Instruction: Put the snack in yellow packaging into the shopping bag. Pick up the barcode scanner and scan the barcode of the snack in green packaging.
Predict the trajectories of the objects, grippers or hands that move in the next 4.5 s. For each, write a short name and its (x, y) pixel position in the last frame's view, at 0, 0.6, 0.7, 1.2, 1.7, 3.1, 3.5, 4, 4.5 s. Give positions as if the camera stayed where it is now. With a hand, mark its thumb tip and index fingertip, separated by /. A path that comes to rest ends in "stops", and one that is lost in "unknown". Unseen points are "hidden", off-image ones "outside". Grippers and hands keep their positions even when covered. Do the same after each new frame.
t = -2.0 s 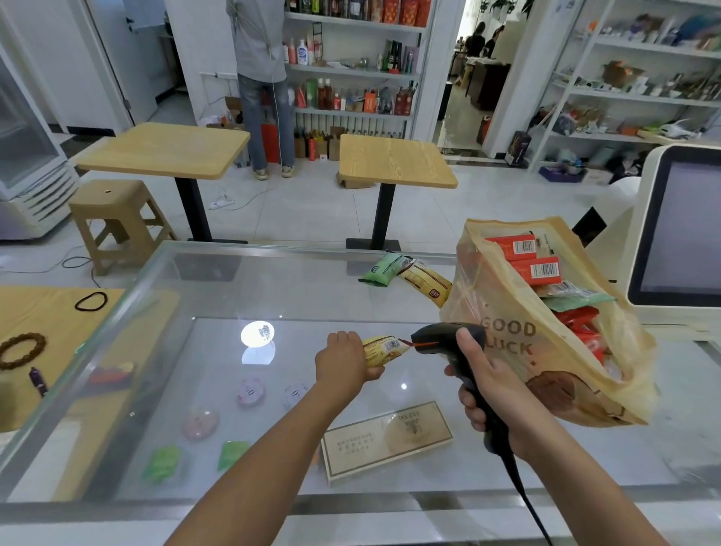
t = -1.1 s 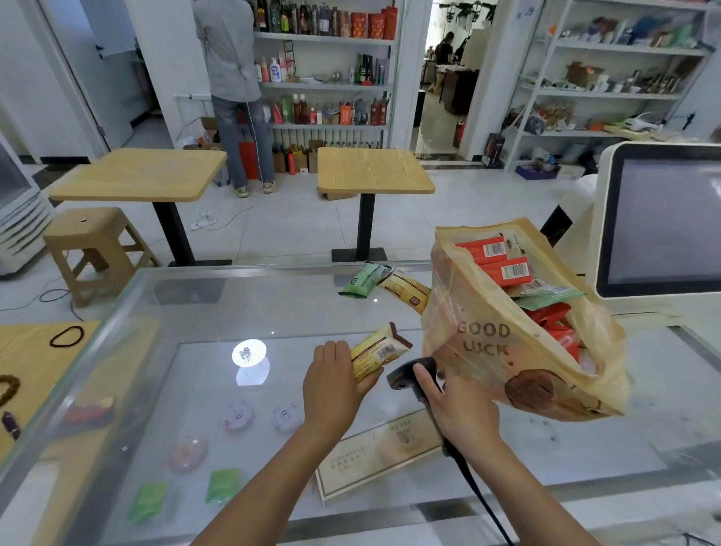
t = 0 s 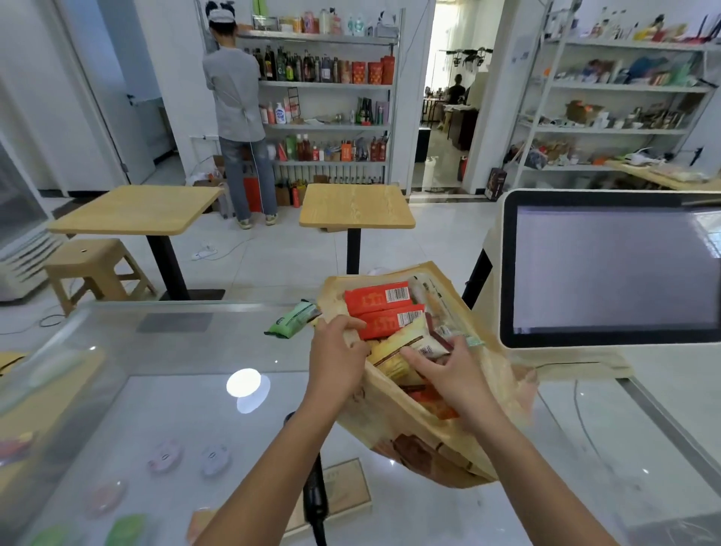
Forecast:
black barcode scanner: (314, 482) (314, 482) (314, 482) (314, 482) (304, 451) (293, 376) (298, 371) (300, 374) (301, 378)
yellow snack packet: (402, 346) (389, 337) stops
green snack packet: (293, 319) (293, 319) (293, 319) (293, 319) (293, 319) (293, 319) (286, 316) (256, 364) (258, 382)
yellowish plastic shopping bag: (422, 377) (423, 372) (438, 348) (422, 368) (425, 373) stops
left hand: (359, 338)/(369, 320) (351, 311)/(344, 274) (360, 293)/(355, 253) (316, 371)/(314, 323) (265, 416)/(263, 392) (270, 369)/(280, 350) (272, 359)/(276, 317) (255, 451)/(266, 423) (242, 388)/(253, 360)
right hand: (400, 347)/(427, 342) (502, 326)/(501, 352) (526, 277)/(530, 306) (501, 337)/(514, 342) (291, 482)/(315, 463) (279, 395)/(284, 396) (282, 387)/(287, 388) (283, 387)/(288, 387) (283, 388)/(294, 385)

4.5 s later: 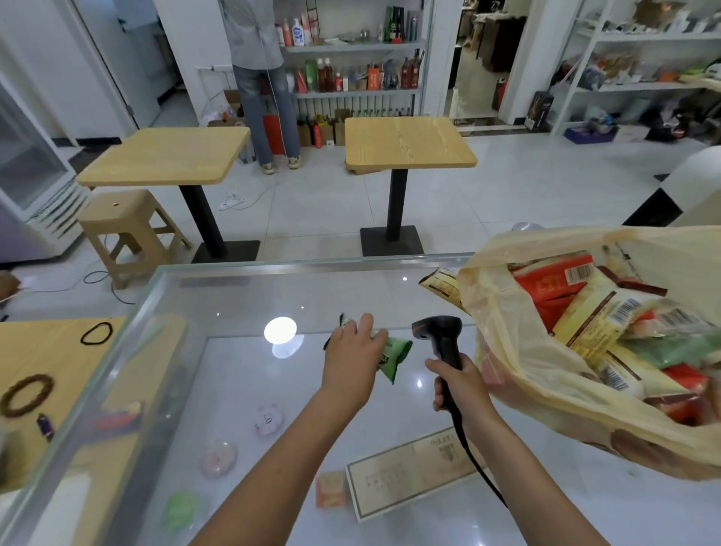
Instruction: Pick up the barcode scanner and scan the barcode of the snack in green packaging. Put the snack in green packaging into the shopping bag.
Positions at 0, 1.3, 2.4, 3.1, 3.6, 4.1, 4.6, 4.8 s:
black barcode scanner: (446, 351) (469, 375) (477, 384) (473, 387) (464, 418) (486, 448) stops
green snack packet: (386, 353) (385, 348) (386, 346) (386, 351) (387, 370) (614, 330) outside outside
left hand: (375, 363)/(382, 331) (389, 365)/(363, 338) (384, 361)/(362, 336) (385, 363)/(363, 340) (395, 384)/(364, 372) (617, 358)/(581, 292) (549, 303)/(568, 250) (531, 304)/(553, 255)
right hand: (426, 362)/(432, 359) (437, 332)/(439, 368) (463, 326)/(445, 380) (460, 332)/(443, 382) (449, 380)/(463, 425) (632, 308)/(654, 273) outside outside

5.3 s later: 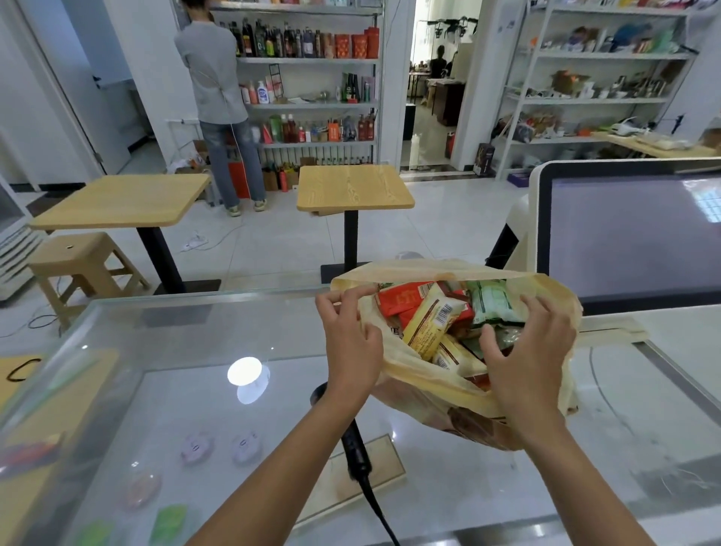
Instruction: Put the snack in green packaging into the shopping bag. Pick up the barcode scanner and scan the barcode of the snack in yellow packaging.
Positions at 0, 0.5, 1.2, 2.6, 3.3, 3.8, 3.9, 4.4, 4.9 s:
black barcode scanner: (351, 439) (345, 419) (337, 351) (366, 405) (387, 429) (388, 425) (390, 425) (380, 411) (383, 410)
yellow snack packet: (347, 307) (347, 307) (347, 307) (278, 402) (304, 423) (317, 437) (319, 443) (320, 411) (318, 407)
yellowish plastic shopping bag: (456, 355) (471, 347) stops
left hand: (368, 322)/(374, 286) (317, 329)/(319, 315) (310, 323)/(311, 308) (267, 371)/(251, 366) (297, 423)/(296, 388) (288, 412)/(289, 408) (295, 428)/(322, 390) (327, 426)/(296, 400) (323, 416)/(295, 393)
right hand: (488, 322)/(522, 297) (337, 420)/(359, 394) (322, 351)/(323, 352) (343, 401)/(348, 400) (360, 430)/(362, 428) (362, 422)/(366, 418) (363, 421)/(366, 414) (359, 356)/(359, 408) (356, 352)/(361, 407)

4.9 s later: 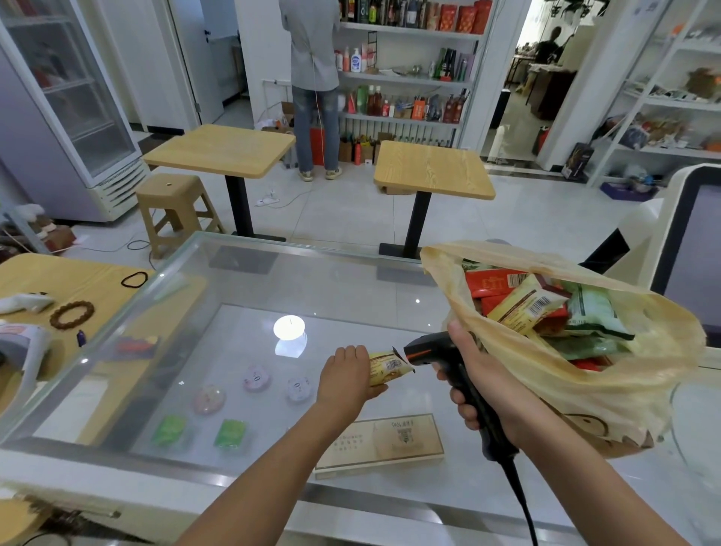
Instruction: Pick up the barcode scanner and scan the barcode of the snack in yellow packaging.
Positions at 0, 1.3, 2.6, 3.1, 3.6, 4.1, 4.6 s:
black barcode scanner: (463, 381) (469, 398) (495, 406) (517, 413) (531, 424) (441, 428) (442, 433)
yellow snack packet: (385, 367) (386, 371) (387, 370) (388, 371) (389, 370) (377, 361) (471, 334)
left hand: (386, 377)/(363, 350) (388, 382)/(365, 355) (389, 385)/(372, 348) (387, 385)/(371, 347) (388, 384)/(371, 346) (379, 370)/(360, 351) (458, 350)/(446, 305)
right hand: (446, 321)/(438, 374) (452, 337)/(446, 390) (473, 337)/(464, 399) (496, 342)/(488, 410) (509, 348)/(498, 417) (427, 377)/(415, 412) (474, 333)/(485, 311)

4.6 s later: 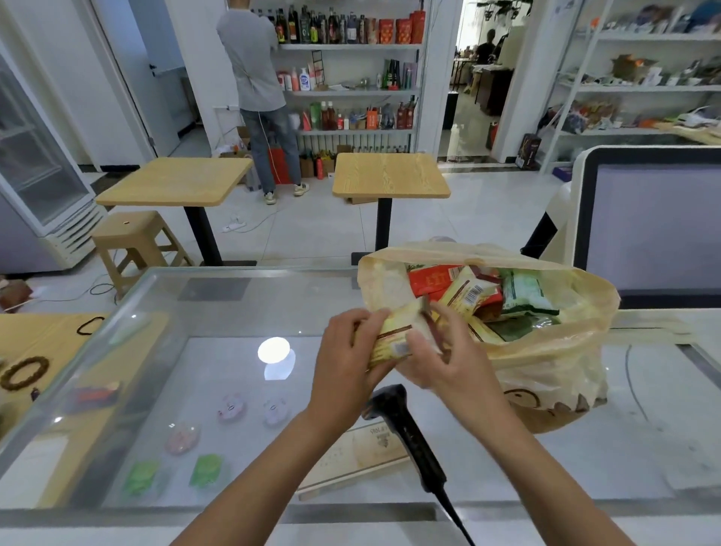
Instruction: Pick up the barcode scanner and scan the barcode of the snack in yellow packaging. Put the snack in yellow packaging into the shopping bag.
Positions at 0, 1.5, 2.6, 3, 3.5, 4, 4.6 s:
black barcode scanner: (408, 430) (408, 430) (408, 430) (408, 430) (408, 430) (400, 426) (488, 359)
yellowish plastic shopping bag: (496, 334) (486, 310) (345, 225) (279, 284) (312, 323) (303, 314) (303, 314)
left hand: (398, 349)/(381, 307) (378, 230)/(389, 238) (185, 64)/(193, 58) (135, 185)/(148, 195) (216, 272)/(223, 289) (381, 361)/(398, 341) (446, 312)/(442, 262)
right hand: (404, 331)/(417, 308) (599, 255)/(605, 255) (461, 86)/(455, 79) (362, 196)/(357, 192) (408, 268)/(408, 264) (375, 422)/(406, 376) (471, 355)/(480, 337)

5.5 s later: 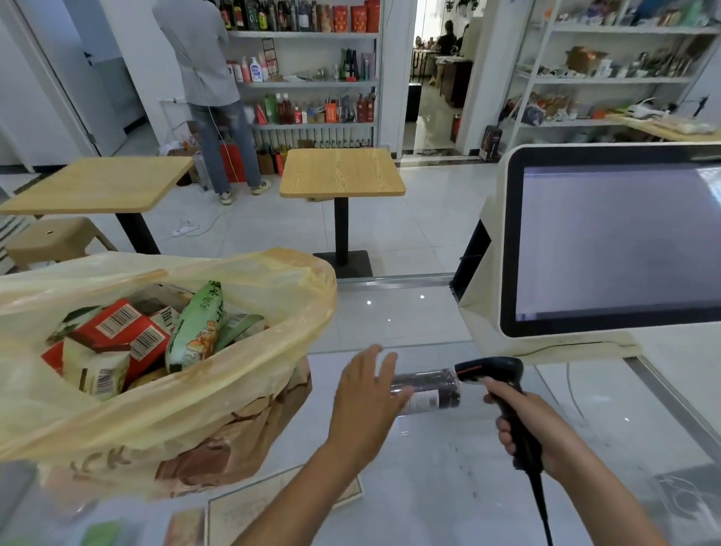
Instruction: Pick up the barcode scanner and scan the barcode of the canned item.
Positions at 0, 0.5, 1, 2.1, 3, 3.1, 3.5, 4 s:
black barcode scanner: (509, 400) (507, 382) (479, 371) (472, 340) (458, 380) (452, 392) (443, 412) (443, 412)
clear can with silver lid: (419, 393) (406, 376) (396, 374) (390, 364) (388, 380) (385, 388) (376, 432) (358, 304)
left hand: (409, 393)/(388, 365) (402, 395)/(388, 357) (400, 388)/(374, 364) (403, 392)/(368, 364) (404, 416)/(363, 369) (394, 424)/(359, 377) (348, 435)/(353, 392) (169, 400)/(157, 295)
right hand: (481, 383)/(480, 405) (490, 323)/(467, 384) (453, 313)/(449, 377) (443, 279)/(445, 346) (441, 333)/(440, 381) (435, 347)/(439, 393) (407, 399)/(410, 333) (324, 347)/(361, 259)

